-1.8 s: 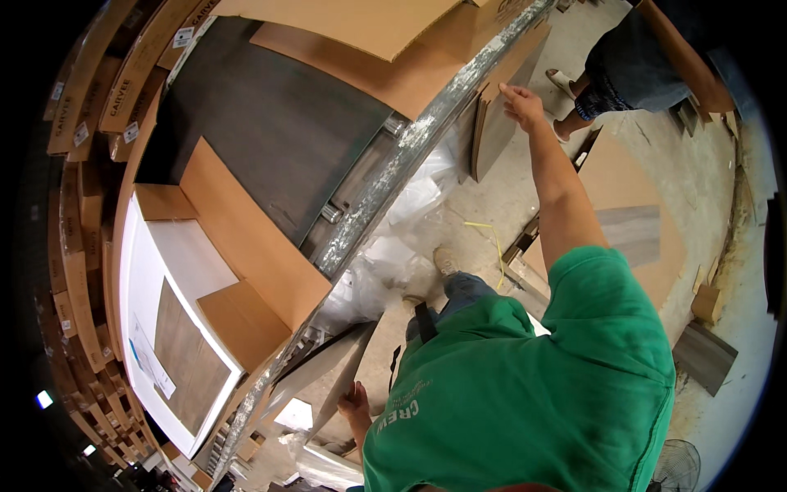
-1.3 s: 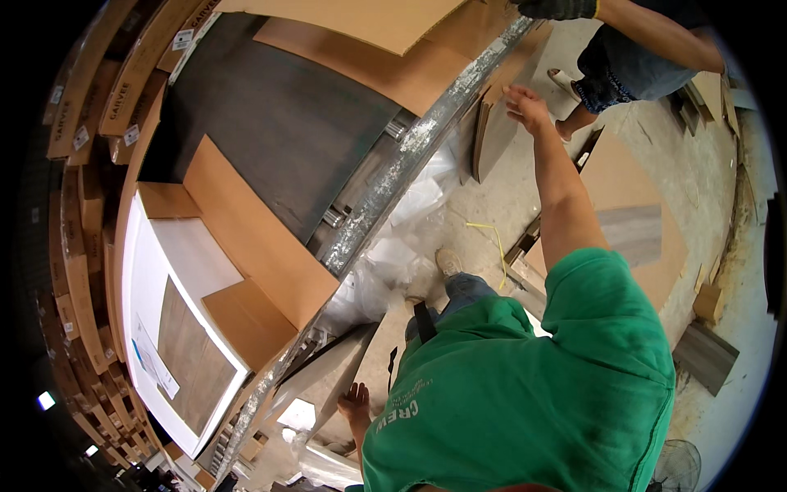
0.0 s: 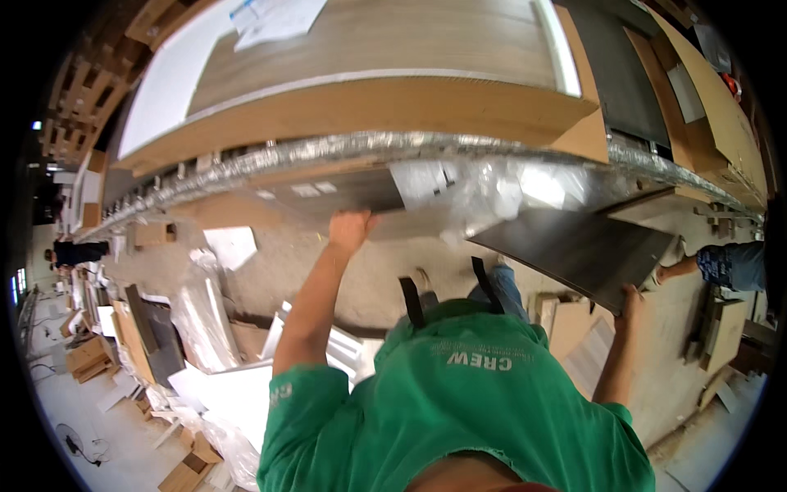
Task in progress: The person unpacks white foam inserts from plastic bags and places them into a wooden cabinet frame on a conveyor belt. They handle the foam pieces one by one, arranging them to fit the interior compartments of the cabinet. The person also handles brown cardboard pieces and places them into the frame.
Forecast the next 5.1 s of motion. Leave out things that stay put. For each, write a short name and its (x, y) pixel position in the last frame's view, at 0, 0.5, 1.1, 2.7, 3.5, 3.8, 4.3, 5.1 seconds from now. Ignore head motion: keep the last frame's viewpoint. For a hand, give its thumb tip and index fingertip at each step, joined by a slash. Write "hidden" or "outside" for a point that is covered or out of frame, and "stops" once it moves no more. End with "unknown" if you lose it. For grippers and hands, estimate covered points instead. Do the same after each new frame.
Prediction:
grey wood-grain panel: (578, 252) (475, 251) (470, 237) (232, 233) (237, 37) outside outside (321, 7)
wide grey wood-grain panel: (393, 224) (401, 251) (395, 278) (126, 204) hidden hidden (419, 58) (419, 58)
left hand: (376, 220)/(363, 222) (434, 231)/(425, 234) (432, 270)/(429, 265) (303, 322)/(321, 290) (86, 351)/(81, 310) (120, 141)/(133, 124) (195, 95)/(183, 102) (375, 291)/(366, 290)
right hand: (624, 281)/(619, 278) (470, 281)/(468, 283) (438, 290)/(436, 268) (165, 308)/(181, 301) (565, 129)/(546, 102) (605, 38)/(589, 41) (622, 31)/(626, 28) (378, 3)/outside

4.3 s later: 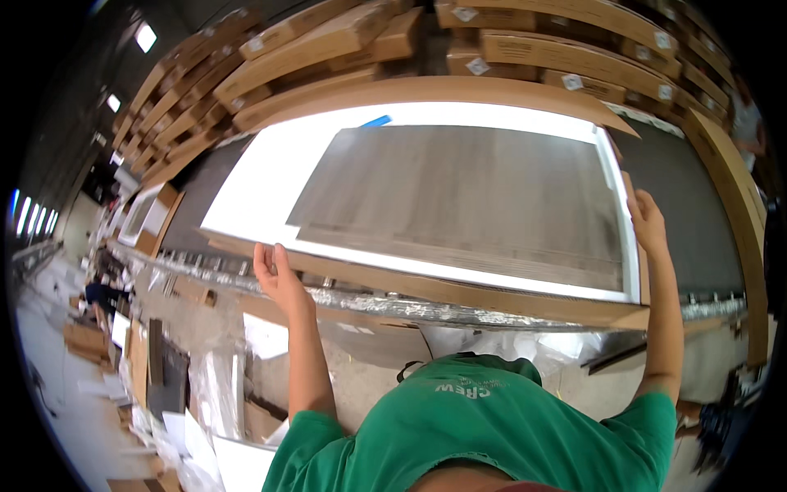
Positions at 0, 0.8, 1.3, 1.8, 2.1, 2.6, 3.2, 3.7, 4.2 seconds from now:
grey wood-grain panel: (461, 191) (384, 193) (401, 178) (321, 221) stops
large square white foam slab: (243, 467) (243, 467) (243, 467) (243, 467) (243, 467) (243, 467) (243, 467) (249, 484) (260, 483)
left hand: (277, 248)/(265, 243) (391, 424)/(384, 422) (391, 470)/(387, 469) (372, 484)/(374, 485) (380, 485)/(383, 486) (349, 471)/(351, 474) (305, 486)/(321, 484) (301, 480)/(324, 477) (320, 461)/(326, 465)
right hand: (632, 200)/(637, 193) (429, 193)/(423, 180) (442, 183)/(450, 170) (398, 225)/(401, 214) (401, 222)/(407, 212) (360, 206)/(361, 198) (272, 419)/(269, 417) (261, 426)/(264, 424) (420, 381)/(428, 379)

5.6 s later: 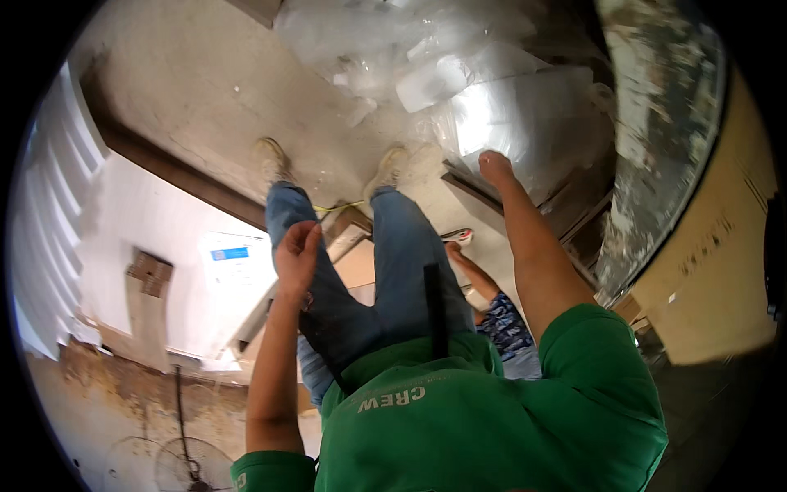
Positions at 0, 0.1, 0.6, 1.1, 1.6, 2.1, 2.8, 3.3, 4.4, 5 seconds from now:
thin rectangular white foam sheet: (529, 123) (529, 123) (529, 123) (529, 123) (530, 127) (497, 147) (482, 140) (323, 213) hidden hidden
narrow white foam strip: hidden hidden hidden hidden hidden hidden outside (370, 49) hidden hidden
left hand: (316, 229)/(314, 227) (334, 215)/(333, 214) (448, 165)/(445, 158) (473, 176)/(486, 165) (464, 181)/(467, 159) (457, 171)/(457, 171) (415, 166)/(417, 162) (224, 331)/(216, 299) unknown
right hand: (478, 162)/(479, 160) (490, 142)/(495, 133) (514, 123)/(531, 125) (486, 189)/(483, 188) (507, 143)/(501, 139) (449, 34)/(433, 25) outside (439, 105)/(446, 88) unknown

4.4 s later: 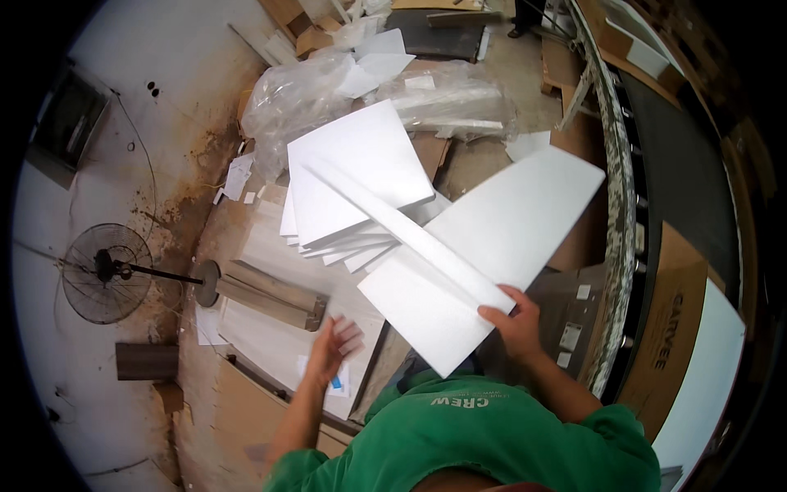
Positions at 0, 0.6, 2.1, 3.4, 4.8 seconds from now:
thin rectangular white foam sheet: (486, 252) (403, 102) (329, 108) (327, 178) (364, 100)
narrow white foam strip: (406, 231) (340, 178) (339, 191) (357, 237) (385, 155)
large square white foam slab: (357, 162) (357, 162) (357, 162) (341, 185) (324, 164)
left hand: (328, 320)/(344, 316) (361, 170)/(370, 167) (333, 176)/(338, 175) (358, 232)/(364, 237) (380, 151)/(384, 160)
right hand: (482, 310)/(489, 291) (461, 111)/(458, 80) unknown

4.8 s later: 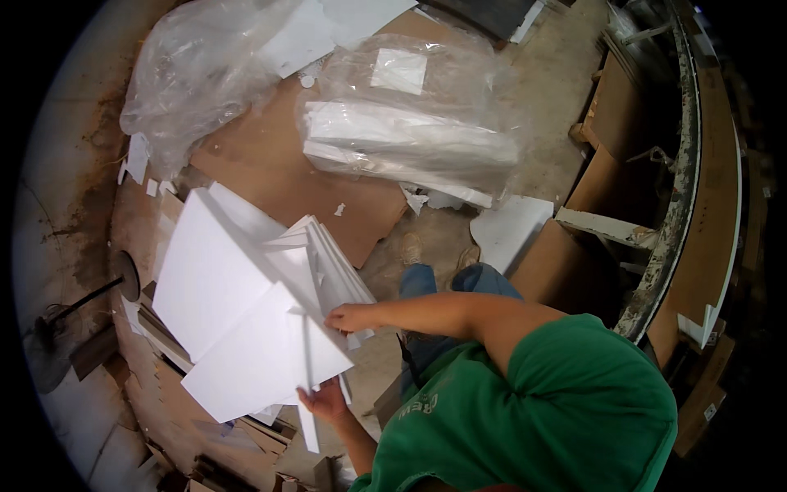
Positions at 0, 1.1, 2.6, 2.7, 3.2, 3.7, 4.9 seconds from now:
thin rectangular white foam sheet: (264, 357) (290, 208) (575, 12) (605, 2) (694, 40) hidden hidden
narrow white foam strip: (303, 379) (348, 292) (558, 52) (586, 37) (672, 57) (697, 54) (719, 74)
large square white foam slab: (221, 277) (288, 136) outside outside hidden hidden hidden
long wide white foam strip: (406, 129) (436, 120) (740, 273) (731, 266) (708, 248) (707, 218) (704, 261)
left hand: (296, 389)/(301, 369) (356, 278)/(335, 277) (566, 54)/(555, 49) (598, 42)/(584, 35) (685, 60)/(675, 52) (699, 47)/(695, 48) (718, 74)/(715, 71)
right hand: (326, 326)/(327, 331) (491, 142)/(492, 145) (707, 320)/(705, 322) (694, 315)/(693, 315) (670, 334)/(669, 332) (682, 298)/(685, 292) (726, 182)/(724, 180)

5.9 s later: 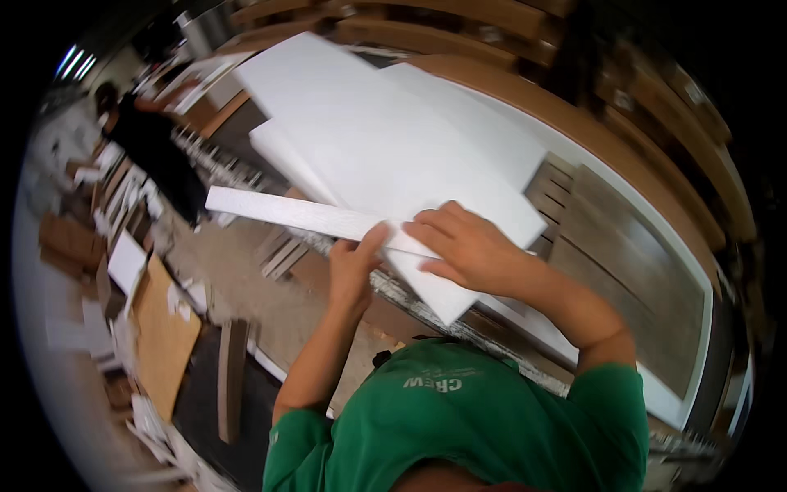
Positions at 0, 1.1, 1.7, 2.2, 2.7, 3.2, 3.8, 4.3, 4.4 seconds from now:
thin rectangular white foam sheet: (387, 154) (434, 171) (453, 221) (284, 116) (398, 130) (422, 149) (458, 148) (502, 175) (530, 198)
narrow white foam strip: (320, 219) (568, 243) (577, 250) (577, 250) (577, 250) hidden hidden (607, 272) (611, 279)
large square white foam slab: (473, 129) (513, 143) (542, 166) (489, 182) (523, 204) (529, 220) (548, 243) (596, 264) (596, 264)
left hand: (380, 230)/(375, 227) (398, 219)/(391, 212) (342, 250)/(367, 225) (250, 176)/(267, 161) (367, 141)/(367, 145) (391, 154)/(390, 161) (436, 166)/(417, 177) (471, 174)/(476, 177) (501, 200)/(504, 203)
right hand: (441, 250)/(427, 215) (558, 253)/(571, 245) (527, 221)/(552, 217) (565, 223)/(570, 219) (579, 234)/(588, 229) (581, 237)/(590, 227) (586, 240)/(595, 231) (594, 285)/(601, 266) (590, 306)/(601, 280)

